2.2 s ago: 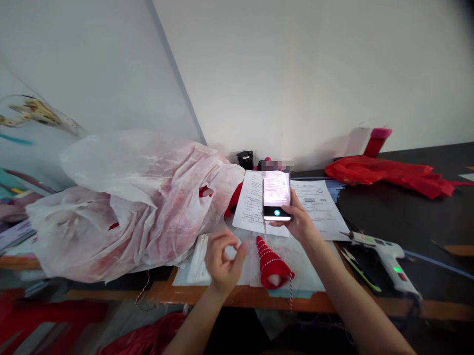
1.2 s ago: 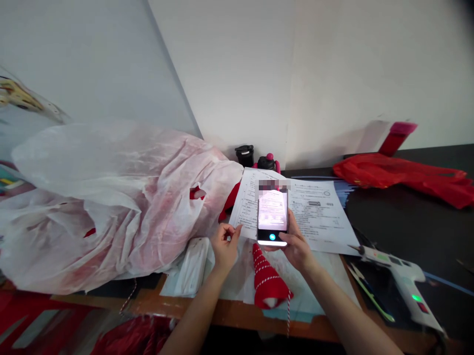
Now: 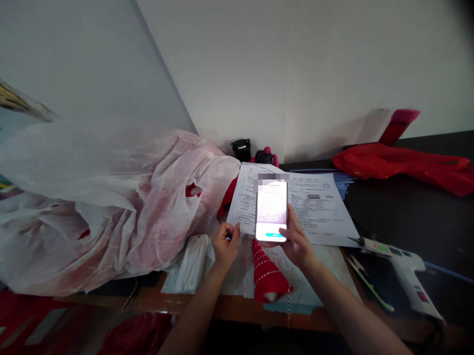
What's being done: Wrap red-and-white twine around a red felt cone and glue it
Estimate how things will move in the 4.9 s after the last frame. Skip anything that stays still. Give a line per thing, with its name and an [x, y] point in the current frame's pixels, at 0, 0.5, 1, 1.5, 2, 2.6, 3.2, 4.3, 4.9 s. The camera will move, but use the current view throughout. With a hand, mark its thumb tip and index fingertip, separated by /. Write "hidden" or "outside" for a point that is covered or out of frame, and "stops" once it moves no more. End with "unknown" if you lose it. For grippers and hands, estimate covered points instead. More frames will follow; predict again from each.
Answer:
smartphone: [271, 210] [288, 201] [322, 190] [322, 189] [322, 189] [320, 190] [315, 190] stops
left hand: [238, 225]/[233, 236] [232, 226]/[231, 241] [225, 227]/[233, 243] [226, 225]/[236, 234] [228, 224]/[227, 210] [229, 228]/[244, 230] [236, 224]/[236, 219] [236, 224]/[234, 222] [233, 225]/[236, 235]
right hand: [277, 230]/[279, 200] [292, 219]/[295, 193] [319, 204]/[329, 184] [321, 204]/[330, 181] [321, 203]/[329, 182] [320, 203]/[327, 184] [317, 203]/[322, 185] stops

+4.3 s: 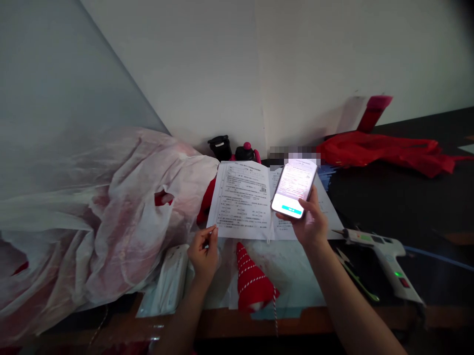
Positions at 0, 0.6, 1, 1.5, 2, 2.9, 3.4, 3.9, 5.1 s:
smartphone: [294, 188] [293, 188] [294, 188] [287, 190] [249, 241] [241, 257] [241, 254] [241, 253] [239, 240]
left hand: [215, 231]/[214, 229] [212, 233]/[217, 243] [213, 233]/[218, 244] [215, 233]/[219, 243] [211, 219]/[201, 213] [247, 216]/[245, 204] [252, 213]/[246, 199] [250, 212]/[245, 199] [215, 205]/[220, 203]
right hand: [298, 201]/[301, 180] [297, 202]/[300, 182] [297, 202]/[301, 180] [293, 204]/[295, 182] [257, 220]/[252, 237] [251, 232]/[239, 247] [252, 229]/[242, 244] [252, 229]/[243, 243] [254, 222]/[236, 228]

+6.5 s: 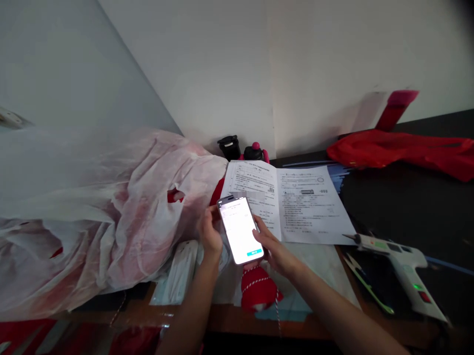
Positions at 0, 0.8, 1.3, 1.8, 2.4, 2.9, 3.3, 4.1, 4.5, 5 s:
smartphone: [241, 230] [234, 241] [233, 242] [234, 242] [240, 233] [242, 231] [245, 230] [243, 230] [245, 227] [248, 225]
printed paper sheet: [280, 202] [281, 202] [281, 202] [280, 202] [277, 205] [277, 205] [277, 206] [280, 206] [289, 202] [290, 202]
left hand: [209, 210]/[220, 209] [207, 212]/[203, 207] [205, 211]/[202, 208] [209, 212]/[207, 213] [213, 213]/[210, 213] [212, 216]/[212, 211] [211, 219]/[213, 214] [221, 204]/[227, 203] [228, 203]/[229, 197] [236, 201]/[230, 189]
right hand: [250, 230]/[246, 215] [246, 241]/[236, 225] [246, 241]/[236, 226] [246, 240]/[235, 226] [255, 232]/[243, 222] [248, 234]/[246, 221] [248, 236]/[247, 219] [247, 244]/[245, 220] [249, 240]/[247, 219] [255, 225]/[249, 216]

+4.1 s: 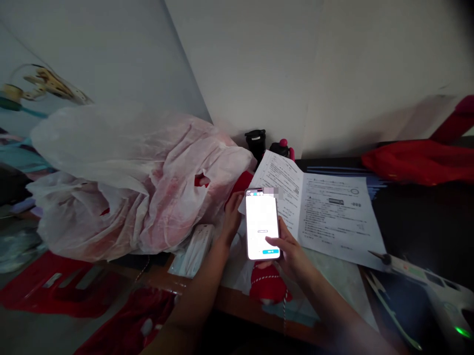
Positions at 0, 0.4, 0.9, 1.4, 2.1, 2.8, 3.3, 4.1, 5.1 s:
smartphone: [262, 224] [264, 221] [267, 220] [268, 222] [268, 221] [278, 214] [272, 218] stops
printed paper sheet: [301, 207] [318, 205] [322, 207] [289, 203] [257, 198] [261, 201] [267, 201] stops
left hand: [242, 195]/[247, 195] [250, 195]/[251, 190] [258, 195]/[253, 182] [215, 213]/[216, 207] [197, 233]/[195, 226] [204, 232]/[202, 223] [209, 230]/[203, 219] [263, 214]/[260, 195] [247, 220]/[248, 199]
right hand: [265, 238]/[265, 215] [268, 235]/[266, 214] [275, 221]/[269, 212] [271, 233]/[270, 210] [270, 236]/[270, 211] [278, 225]/[281, 207] [273, 228]/[275, 208] [270, 235]/[272, 211] [271, 235]/[272, 211]

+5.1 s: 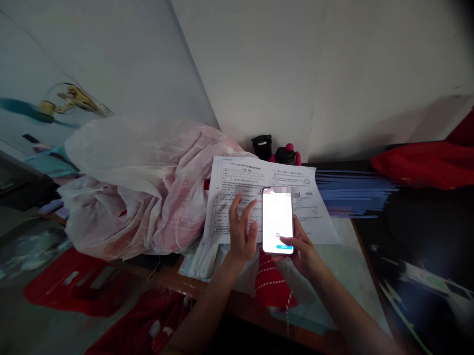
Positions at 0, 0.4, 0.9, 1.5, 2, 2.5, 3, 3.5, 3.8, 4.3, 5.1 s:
left hand: [255, 222]/[256, 202] [269, 234]/[273, 215] [255, 229]/[258, 207] [239, 222]/[243, 205] [256, 234]/[258, 214] [261, 241]/[262, 219] [260, 241]/[262, 219] [260, 242]/[262, 219] [260, 242]/[262, 220] [260, 242]/[262, 220] [257, 242]/[264, 225]
right hand: [279, 238]/[280, 214] [279, 238]/[280, 214] [280, 240]/[281, 212] [280, 233]/[283, 209] [280, 237]/[281, 211] [280, 235]/[282, 208] [281, 241]/[282, 208] [282, 226]/[282, 207] [285, 226]/[283, 208] [285, 225]/[282, 208] [286, 224]/[286, 206]

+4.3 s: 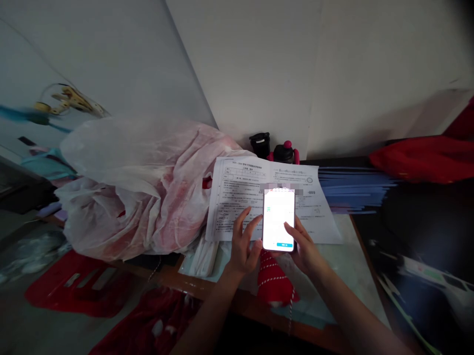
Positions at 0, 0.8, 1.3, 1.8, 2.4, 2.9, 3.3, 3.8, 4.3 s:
smartphone: [278, 219] [281, 216] [283, 215] [282, 215] [281, 215] [288, 211] [297, 207] [319, 200] [315, 202]
left hand: [259, 240]/[261, 218] [257, 239]/[263, 222] [233, 219]/[231, 211] [228, 215]/[224, 209] [236, 214]/[228, 202] [258, 210]/[255, 198] [273, 222]/[277, 211] [282, 232]/[293, 222] [257, 251]/[286, 238]
right hand: [283, 222]/[281, 205] [285, 221]/[285, 203] [286, 220]/[288, 201] [286, 222]/[288, 202] [284, 231]/[284, 204] [289, 236]/[291, 201] [302, 228]/[300, 200] [327, 218]/[323, 187] [312, 227]/[315, 195]

